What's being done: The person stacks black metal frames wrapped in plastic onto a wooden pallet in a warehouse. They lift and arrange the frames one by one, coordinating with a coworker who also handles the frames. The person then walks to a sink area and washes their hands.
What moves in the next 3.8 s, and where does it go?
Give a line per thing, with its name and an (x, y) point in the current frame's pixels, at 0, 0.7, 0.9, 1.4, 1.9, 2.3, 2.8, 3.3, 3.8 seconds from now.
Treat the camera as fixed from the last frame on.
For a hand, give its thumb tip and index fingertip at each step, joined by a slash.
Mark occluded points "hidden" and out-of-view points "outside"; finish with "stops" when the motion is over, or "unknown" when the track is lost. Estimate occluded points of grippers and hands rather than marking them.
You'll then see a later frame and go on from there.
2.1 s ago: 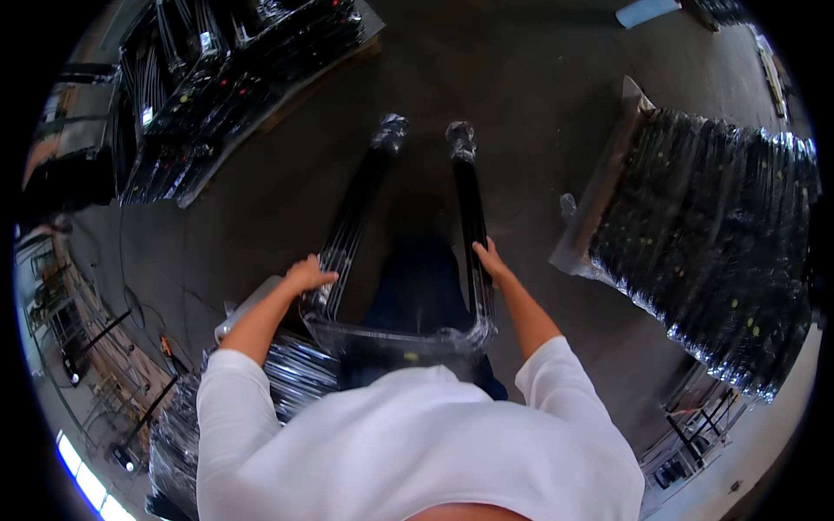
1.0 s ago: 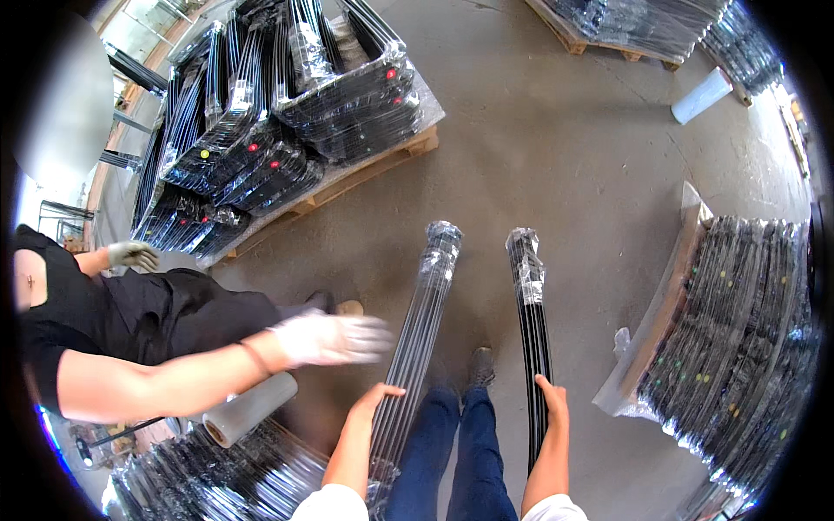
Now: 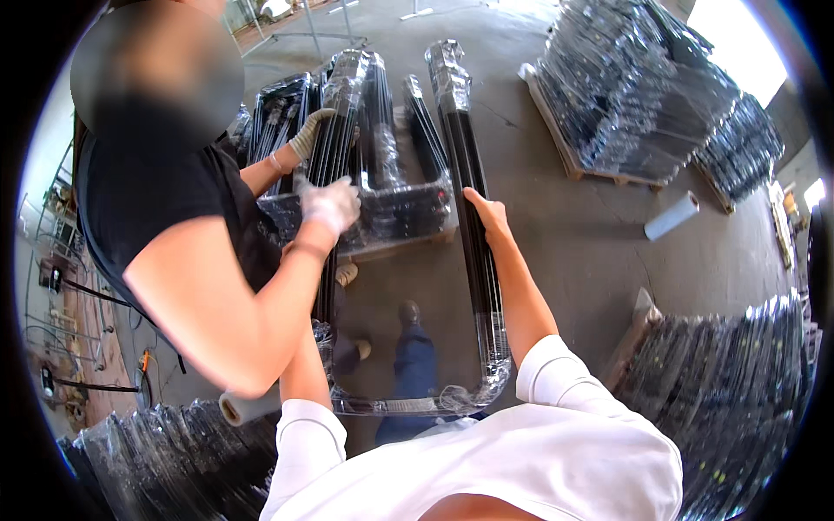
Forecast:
plastic-wrapped bundle of black U-shaped metal frames: (404, 247) (384, 164) (380, 151) (384, 151) (387, 139) (391, 138) (383, 136) stops
left hand: (323, 161)/(343, 166) (335, 150)/(320, 156) (338, 137)/(324, 143) (350, 145)/(335, 144) (443, 177)/(426, 178) (440, 185)/(429, 187) (422, 193)/(406, 181) (399, 285)/(395, 283) (333, 256)/(334, 253)
right hand: (468, 194)/(475, 209) (423, 129)/(432, 146) (419, 119)/(429, 135) (412, 125)/(421, 137) (433, 166)/(436, 182) (431, 173)/(442, 185) (433, 178)/(445, 186) (485, 206)/(486, 211) (361, 212)/(362, 217)

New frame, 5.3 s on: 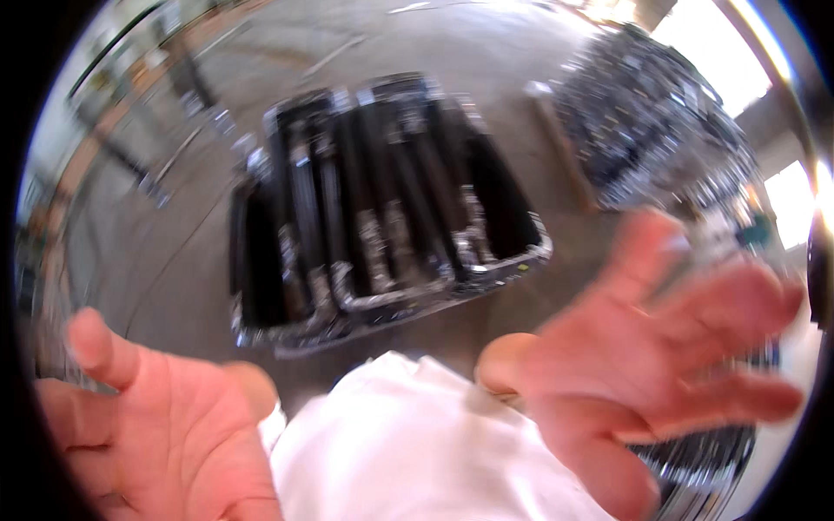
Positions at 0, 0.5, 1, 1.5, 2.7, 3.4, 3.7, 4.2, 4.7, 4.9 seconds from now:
right hand: (592, 477)/(765, 383) (663, 322)/(707, 111) (283, 332)/(273, 314) (323, 330)/(316, 310) (398, 303)/(402, 303) (391, 317)/(384, 298) (395, 317)/(393, 295) (393, 321)/(393, 296) (391, 316)/(394, 301) (388, 314)/(396, 303)

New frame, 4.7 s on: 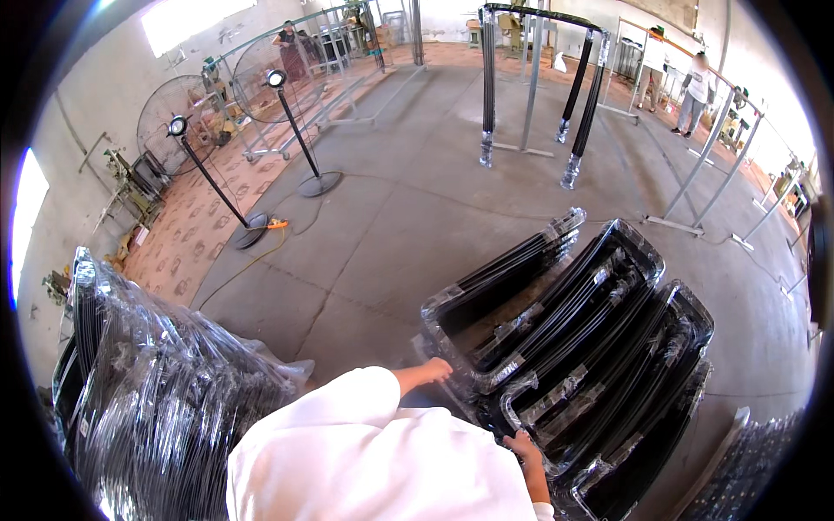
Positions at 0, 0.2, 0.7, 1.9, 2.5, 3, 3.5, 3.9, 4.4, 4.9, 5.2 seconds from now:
left hand: (449, 374)/(452, 372) (452, 369)/(456, 370) (440, 370)/(443, 369) (385, 386)/(388, 383) (330, 367)/(336, 362) (335, 402)/(341, 400) (314, 382)/(318, 376) (285, 352)/(288, 347) (287, 345)/(291, 340) (305, 332)/(310, 326) (313, 329)/(320, 324)
right hand: (503, 439)/(517, 435) (504, 436)/(515, 437) (499, 437)/(518, 433) (502, 437)/(516, 441) (453, 390)/(461, 375) (412, 406)/(415, 397) (394, 397)/(395, 389) (394, 386)/(393, 376) (389, 381)/(388, 372) (357, 334)/(359, 323) (346, 317)/(349, 307)

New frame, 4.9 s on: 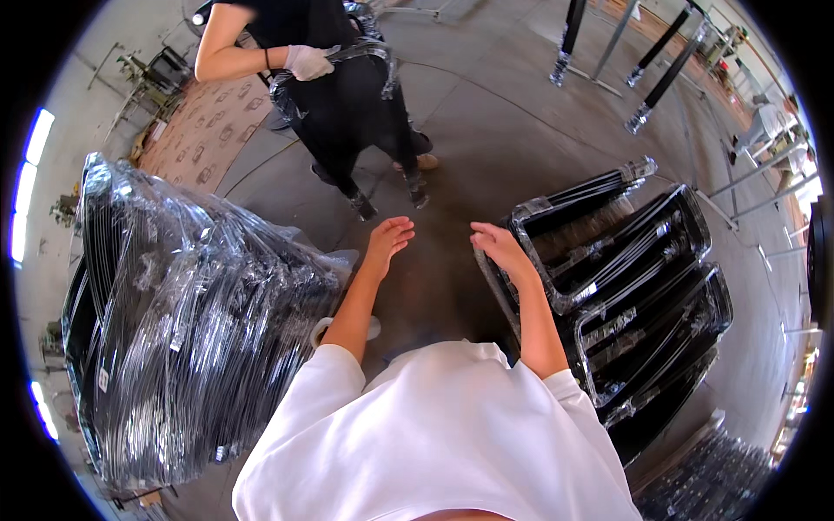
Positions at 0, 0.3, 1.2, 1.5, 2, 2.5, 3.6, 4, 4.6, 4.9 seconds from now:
plastic-wrapped bundle of black U-shaped metal frames: (352, 124) (352, 124) (352, 124) (352, 124) (352, 124) (352, 124) (498, 117) (636, 216) (666, 263) (658, 278)
left hand: (399, 228)/(405, 222) (413, 226)/(419, 220) (527, 202)/(529, 198) (502, 141)/(503, 136) (500, 154)/(499, 152) (467, 186)/(437, 175) (378, 146)/(392, 161) (517, 177)/(528, 197) (618, 208)/(617, 226) (639, 210)/(635, 233)
right hand: (476, 238)/(474, 226) (474, 218)/(471, 206) (577, 217)/(569, 210) (576, 161)/(568, 157) (569, 172)/(562, 171) (552, 203)/(560, 205) (526, 158)/(514, 173) (654, 253)/(631, 250) (666, 316)/(656, 320) (679, 317)/(672, 334)

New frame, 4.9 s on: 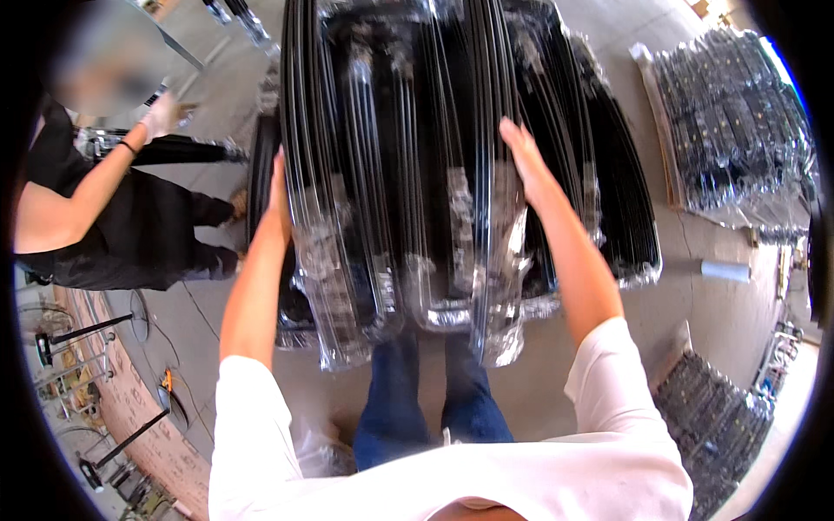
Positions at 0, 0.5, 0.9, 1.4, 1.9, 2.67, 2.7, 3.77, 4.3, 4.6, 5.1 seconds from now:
plastic-wrapped bundle of black U-shaped metal frames: (401, 150) (393, 158) (389, 152) (387, 116) (402, 145) stops
plastic-wrapped bundle of black U-shaped metal frames: (163, 150) (163, 150) (163, 150) (163, 150) (229, 220) (325, 232) (322, 232) (305, 236) (309, 230) (304, 212) (304, 225)
left hand: (276, 152)/(317, 158) (295, 137)/(320, 146) (334, 238)/(323, 242) (350, 262)/(326, 265) (261, 440)/(263, 444) (236, 388)/(226, 373) (241, 389)/(230, 372) (242, 342)/(245, 330) (258, 339)/(269, 322) (242, 344)/(253, 341) (370, 328)/(341, 303)
right hand: (495, 122)/(518, 128) (466, 116)/(473, 114) (451, 236)/(486, 207) (456, 253)/(485, 225) (293, 231)/(275, 255) (419, 270)/(389, 279) (420, 271)/(390, 281) (378, 316)/(413, 294) (408, 299)/(382, 302) (394, 306)/(389, 312) (493, 320)/(486, 322)

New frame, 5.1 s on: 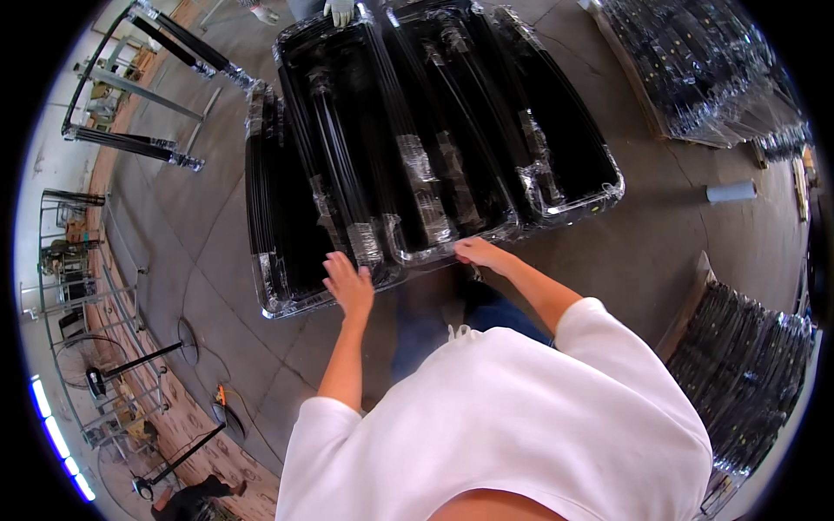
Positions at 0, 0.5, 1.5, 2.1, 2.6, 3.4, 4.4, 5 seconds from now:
left hand: (362, 275)/(337, 259) (398, 290)/(396, 282) (412, 370)/(414, 364) (545, 221)/(542, 216) unknown
right hand: (452, 250)/(450, 254) (519, 270)/(510, 270) (490, 325)/(484, 324) (563, 220)/(558, 218) (655, 188)/(628, 148) unknown

